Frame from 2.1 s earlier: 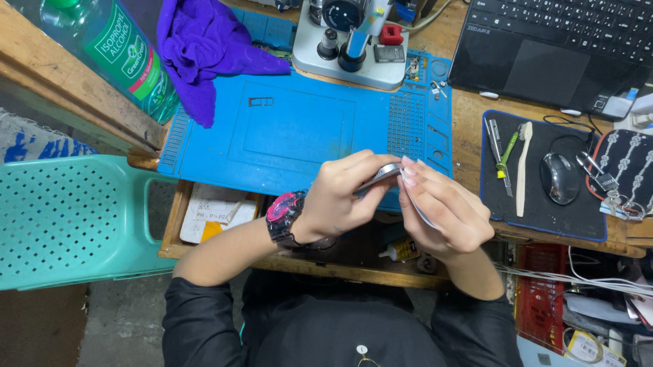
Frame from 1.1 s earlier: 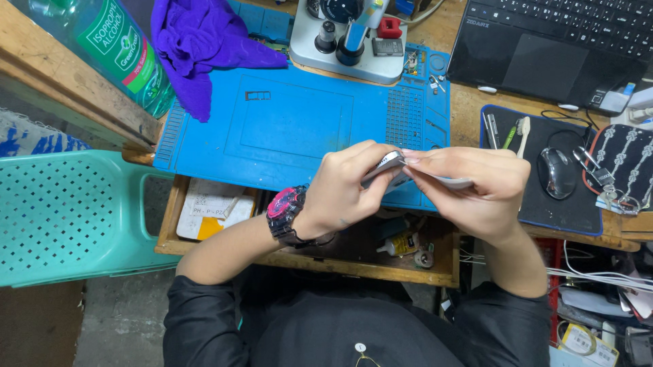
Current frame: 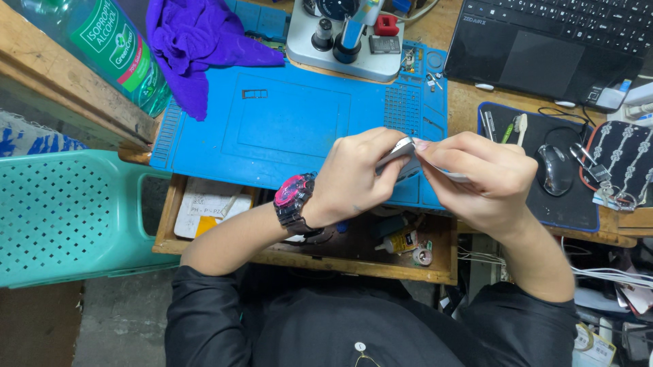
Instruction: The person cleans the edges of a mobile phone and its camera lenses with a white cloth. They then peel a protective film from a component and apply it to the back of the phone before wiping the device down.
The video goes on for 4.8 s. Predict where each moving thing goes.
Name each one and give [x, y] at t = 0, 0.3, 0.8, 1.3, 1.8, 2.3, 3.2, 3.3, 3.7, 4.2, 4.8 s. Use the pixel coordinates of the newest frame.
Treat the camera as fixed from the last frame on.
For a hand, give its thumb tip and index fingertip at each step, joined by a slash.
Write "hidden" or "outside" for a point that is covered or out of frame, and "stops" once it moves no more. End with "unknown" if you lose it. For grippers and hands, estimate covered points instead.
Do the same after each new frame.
silver smartphone: [400, 157] [402, 153] [403, 152] [405, 154] [408, 153] [411, 156] [414, 164] [417, 165] [417, 165] [418, 164] [370, 155]
white plastic card: [452, 175] [451, 169] [448, 161] [459, 155] [460, 153] [455, 156] [457, 159] [458, 160] [454, 161] [467, 147] [464, 166]
left hand: [404, 155]/[409, 144] [405, 152]/[410, 141] [407, 147]/[405, 140] [407, 148]/[402, 141] [408, 145]/[403, 138] [411, 147]/[411, 139] [419, 150]/[417, 139] [419, 150]/[418, 140] [420, 147]/[417, 140] [421, 151]/[420, 141] [355, 139]/[349, 125]
right hand: [421, 156]/[423, 147] [423, 150]/[424, 140] [426, 149]/[420, 137] [427, 145]/[426, 132] [428, 143]/[427, 130] [431, 142]/[428, 135] [443, 145]/[433, 141] [444, 147]/[435, 142] [449, 145]/[432, 141] [450, 150]/[442, 136] [447, 159]/[453, 153]

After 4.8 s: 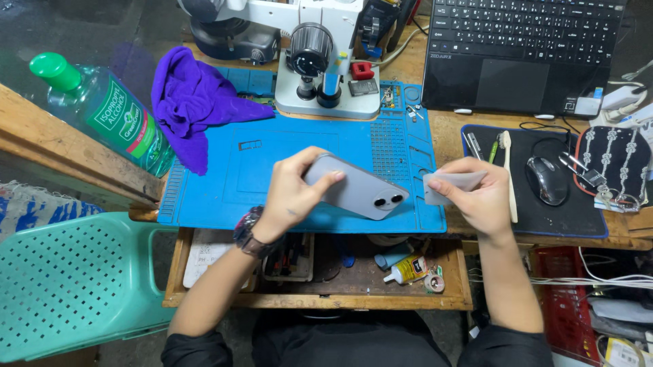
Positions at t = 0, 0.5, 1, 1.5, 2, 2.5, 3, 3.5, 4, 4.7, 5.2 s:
silver smartphone: [357, 188] [341, 204] [354, 198] [359, 194] [353, 192] stops
white plastic card: [449, 187] [413, 208] [420, 203] [442, 215] [406, 204] [400, 207] [407, 198] [402, 200] [399, 206] [397, 203] [400, 209]
left hand: [341, 174]/[334, 162] [317, 210]/[305, 185] [351, 208]/[332, 188] [359, 207]/[364, 183] [357, 205]/[353, 181] [356, 205]/[365, 168] [356, 201]/[362, 187] [356, 201]/[360, 189] [356, 202]/[360, 187] [356, 202]/[362, 185] [358, 201]/[361, 177]
right hand: [431, 182]/[437, 175] [402, 198]/[405, 193] [410, 195]/[419, 186] [414, 192]/[425, 187] [381, 187]/[391, 181] [378, 189]/[385, 185] [381, 181]/[389, 182] [378, 184]/[387, 186] [377, 189]/[387, 191] stops

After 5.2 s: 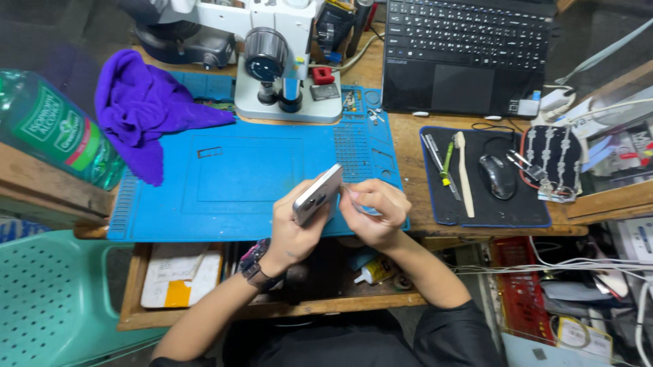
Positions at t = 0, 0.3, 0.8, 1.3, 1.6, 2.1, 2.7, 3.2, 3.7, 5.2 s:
white plastic card: [368, 210] [369, 208] [370, 208] [371, 205] [373, 200] [378, 190] [373, 195] [374, 195] [370, 189] [360, 201]
right hand: [342, 189]/[358, 196] [345, 188]/[356, 194] [347, 189]/[357, 195] [347, 184]/[358, 189] [346, 182]/[360, 188] [349, 181]/[364, 183] [345, 183]/[354, 186] [345, 181]/[354, 187] [345, 182]/[353, 181] [336, 187]/[342, 186]

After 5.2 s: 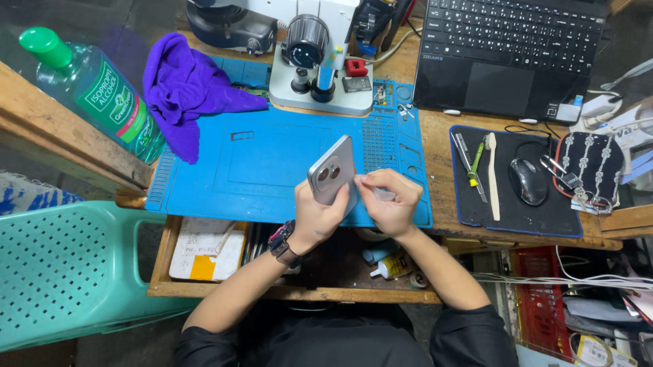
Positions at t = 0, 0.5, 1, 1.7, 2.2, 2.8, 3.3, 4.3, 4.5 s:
silver smartphone: [334, 175] [332, 175] [331, 176] [329, 178] [332, 176] [332, 178] [334, 178] [334, 176] [319, 179]
left hand: [347, 184]/[345, 174] [344, 183]/[343, 173] [343, 183]/[345, 174] [342, 182]/[341, 175] [346, 181]/[345, 171] [346, 183]/[345, 173] [348, 186]/[344, 179] [347, 183]/[343, 173] [335, 182]/[334, 161]
right hand: [359, 179]/[365, 178] [359, 177]/[366, 176] [359, 175]/[368, 174] [357, 175]/[366, 174] [358, 172]/[368, 173] [360, 176]/[370, 178] [361, 178]/[370, 182] [363, 178]/[370, 178] [371, 179]/[378, 174]

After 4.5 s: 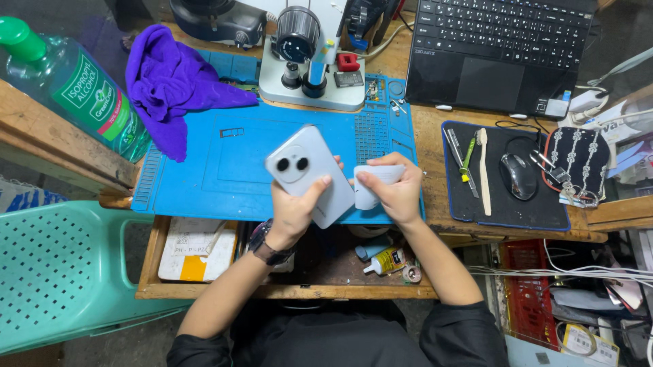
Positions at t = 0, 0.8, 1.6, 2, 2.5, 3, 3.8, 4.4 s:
silver smartphone: [311, 175] [298, 185] [297, 196] [298, 200] [300, 206] [308, 223] [291, 196] [343, 205]
white plastic card: [373, 183] [395, 221] [396, 227] [395, 228] [392, 226] [388, 221] [368, 223] [406, 185]
left hand: [327, 179]/[326, 157] [312, 187]/[303, 154] [315, 200]/[300, 165] [316, 204]/[308, 174] [320, 209]/[309, 177] [333, 213]/[334, 195] [287, 191]/[285, 156] [327, 225]/[324, 186]
right hand: [363, 175]/[370, 170] [380, 211]/[383, 208] [381, 215]/[387, 216] [380, 214]/[387, 215] [376, 210]/[382, 212] [373, 205]/[379, 208] [357, 217]/[356, 195] [387, 180]/[390, 172]

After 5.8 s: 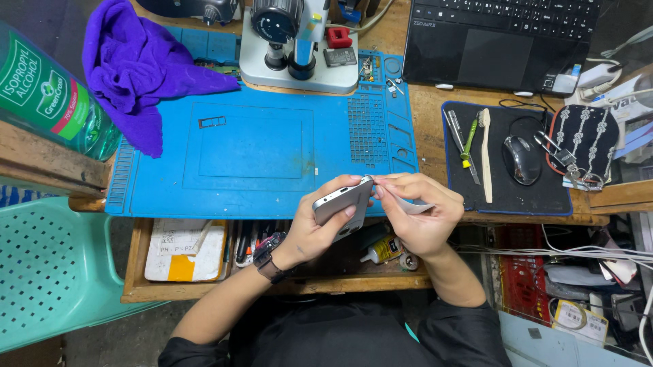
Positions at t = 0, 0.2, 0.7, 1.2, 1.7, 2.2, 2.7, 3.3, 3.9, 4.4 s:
silver smartphone: [345, 206] [346, 206] [352, 212] [355, 214] [341, 200] [335, 191] [316, 178] [299, 165] [321, 168] [335, 167]
white plastic card: [410, 205] [411, 206] [413, 211] [410, 212] [403, 193] [395, 180] [406, 149] [452, 145] [428, 162] [428, 162]
slim metal utility knife: [464, 147] [464, 147] [464, 147] [464, 147] [464, 147] [464, 147] [464, 147] [464, 147] [456, 139] [489, 98]
left hand: [353, 209]/[360, 179] [354, 209]/[361, 178] [363, 215]/[366, 187] [365, 207]/[372, 192] [358, 194]/[357, 173] [348, 190]/[347, 162] [313, 174]/[302, 136] [279, 167]/[263, 131] [297, 170]/[296, 143] [309, 166]/[306, 142]
right hand: [380, 187]/[386, 189] [381, 186]/[389, 189] [385, 190]/[395, 195] [383, 188]/[395, 193] [372, 181]/[386, 184] [368, 173]/[383, 177] [389, 149]/[411, 122] [465, 119]/[461, 109] [450, 136]/[459, 134] [488, 95]/[490, 93]

